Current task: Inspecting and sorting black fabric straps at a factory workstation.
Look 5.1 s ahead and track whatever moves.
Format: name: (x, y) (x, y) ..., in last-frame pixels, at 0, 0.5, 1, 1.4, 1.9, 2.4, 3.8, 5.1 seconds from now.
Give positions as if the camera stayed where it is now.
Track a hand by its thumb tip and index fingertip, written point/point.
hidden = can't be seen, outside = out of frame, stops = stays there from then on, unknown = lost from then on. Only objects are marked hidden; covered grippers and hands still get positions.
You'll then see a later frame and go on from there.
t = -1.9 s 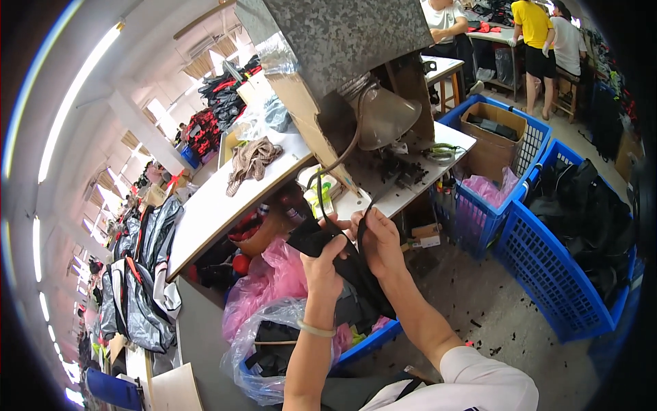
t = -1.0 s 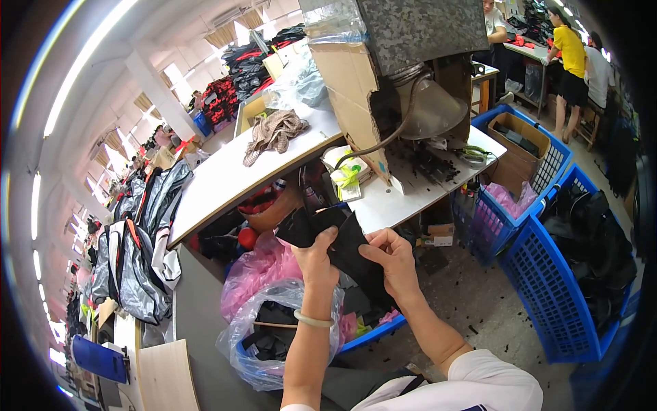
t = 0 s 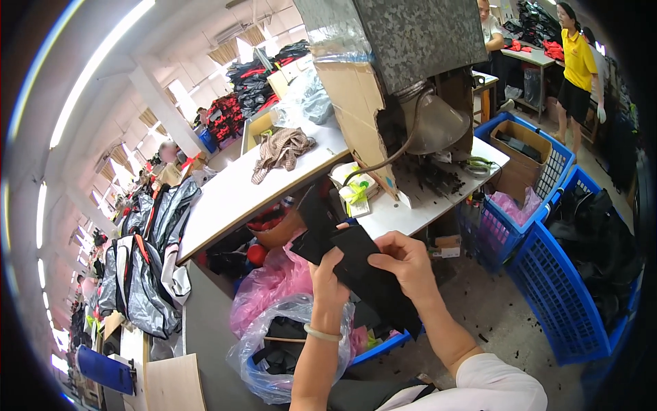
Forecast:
bundle of long black straps: (361, 272) (361, 281) (380, 294) (363, 293) (377, 301) (351, 278) (326, 294) (327, 305)
left hand: (342, 249)/(339, 229) (363, 252)/(355, 237) (374, 255)/(364, 245) (366, 255)/(356, 229) (365, 255)/(355, 243) (331, 237)/(326, 237) (315, 250)/(306, 251) (295, 258)/(275, 241)
right hand: (372, 258)/(375, 249) (361, 239)/(368, 232) (379, 235)/(377, 229) (397, 239)/(390, 228) (365, 265)/(359, 245) (379, 317)/(375, 284) (347, 341)/(347, 308) (364, 360)/(353, 338)

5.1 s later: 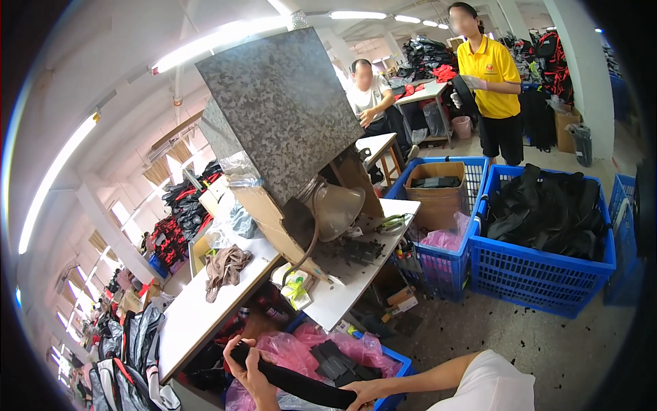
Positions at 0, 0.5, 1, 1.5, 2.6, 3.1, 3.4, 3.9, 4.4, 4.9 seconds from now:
bundle of long black straps: (293, 382) (291, 371) (284, 379) hidden outside outside outside outside outside outside
left hand: (251, 351)/(232, 342) (249, 349)/(236, 344) (231, 354)/(221, 352) outside outside outside outside outside outside outside
right hand: outside/(333, 404) (342, 408)/(334, 397) (338, 410)/(330, 387) outside outside outside outside (591, 100)/(599, 95) outside outside

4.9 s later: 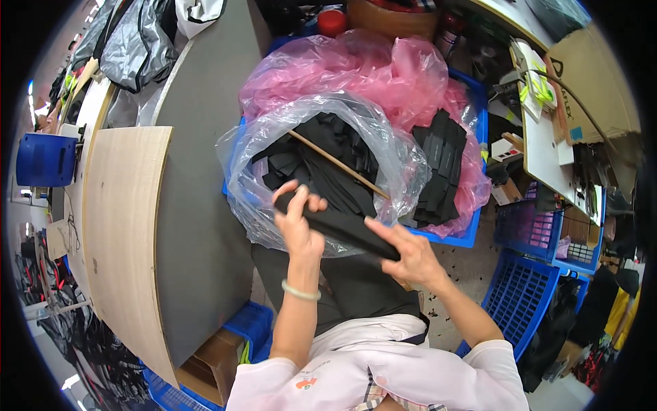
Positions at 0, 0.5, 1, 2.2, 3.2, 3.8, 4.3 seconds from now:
bundle of long black straps: (339, 226) (342, 143) (360, 162) stops
bundle of long black straps: (334, 185) (334, 185) (332, 184) (320, 192) (294, 220) (332, 223) (329, 218)
left hand: (304, 189)/(295, 184) (313, 108)/(312, 104) (323, 177)/(320, 177) (311, 159)/(314, 171) (292, 199)/(299, 203) (339, 217)/(348, 210) (354, 230)/(361, 222)
right hand: (389, 263)/(375, 221) (391, 190)/(378, 158) (352, 205)/(359, 192) (343, 196)/(343, 187) (309, 174)/(309, 166) (361, 227)/(358, 228) (370, 219)/(372, 213)

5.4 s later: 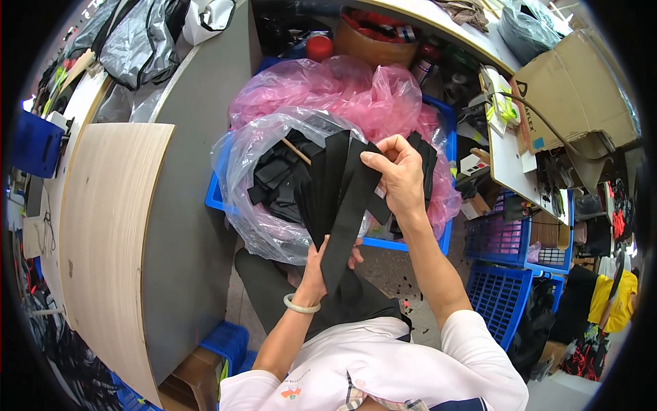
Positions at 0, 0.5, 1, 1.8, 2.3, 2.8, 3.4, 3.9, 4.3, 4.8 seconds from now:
bundle of long black straps: (331, 221) (343, 219) (332, 206) (332, 205) (328, 211) (330, 215) (331, 211) (332, 217) (317, 224) (318, 222)
left hand: (333, 236)/(356, 240) (348, 244)/(350, 232) (356, 227)/(344, 206) (333, 215)/(344, 214) (318, 214)/(337, 212) (314, 213)/(328, 207) (326, 217)/(328, 210) (316, 217)/(328, 213) (295, 199)/(309, 195) (302, 210)/(309, 203)
right hand: (366, 157)/(377, 154) (374, 152)/(374, 146) (340, 138)/(347, 134) (352, 129)/(348, 132) (310, 179)/(321, 171) (317, 184)/(328, 187) (323, 174)/(329, 170) (329, 170)/(334, 165) (305, 194)/(308, 189) (313, 184)/(315, 185)

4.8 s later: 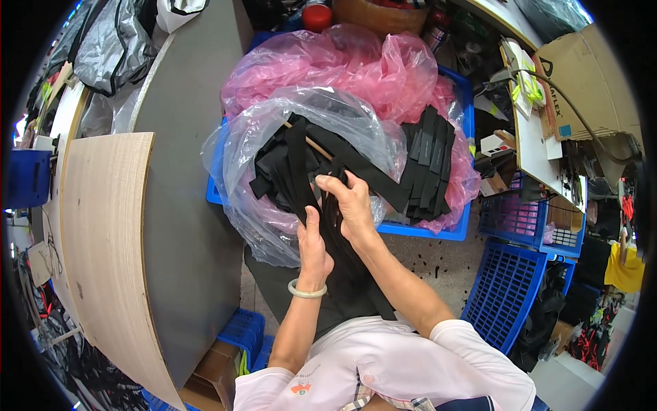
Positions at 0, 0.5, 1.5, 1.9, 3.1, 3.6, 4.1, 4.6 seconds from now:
bundle of long black straps: (328, 221) (337, 217) (336, 217) (339, 218) (329, 173) (317, 178) (315, 202) (327, 199)
left hand: (310, 208)/(317, 196) (327, 223)/(325, 213) (314, 216)/(313, 204) (327, 217)/(324, 202) (325, 128)/(319, 136) (318, 131)/(313, 143) (300, 157)/(286, 160) (278, 162)/(277, 170)
right hand: (320, 180)/(322, 179) (325, 161)/(336, 156) (322, 188)/(327, 173) (326, 189)/(331, 169) (340, 221)/(336, 202) (343, 241)/(344, 225) (354, 257)/(356, 239) (381, 219)/(383, 212)

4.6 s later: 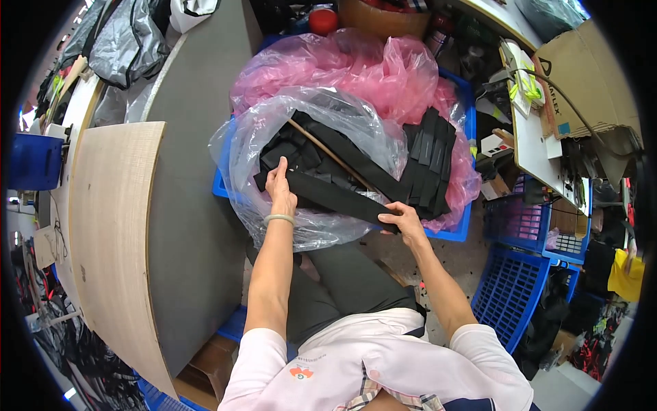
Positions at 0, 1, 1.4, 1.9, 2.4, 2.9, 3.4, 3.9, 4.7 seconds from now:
bundle of long black straps: (328, 195) (358, 164) (364, 162) (359, 178) (319, 186) (338, 163) (332, 160) (322, 151) (338, 163)
short black fabric piece: hidden hidden hidden hidden hidden hidden hidden (319, 194) (317, 216)
left hand: (283, 158)/(282, 167) (336, 135)/(320, 121) (346, 144)/(324, 145) (359, 157)/(360, 162) (317, 157)/(316, 160) (330, 143)/(304, 158) (329, 141)/(314, 152) (284, 128)/(276, 131) (306, 219)/(300, 214)
right hand: (380, 216)/(383, 210) (396, 195)/(404, 191) (403, 182)/(400, 186) (396, 213)/(401, 203) (348, 219)/(357, 186) (346, 184)/(361, 171) (348, 192)/(341, 160) (358, 181)/(348, 150) (332, 221)/(330, 215)

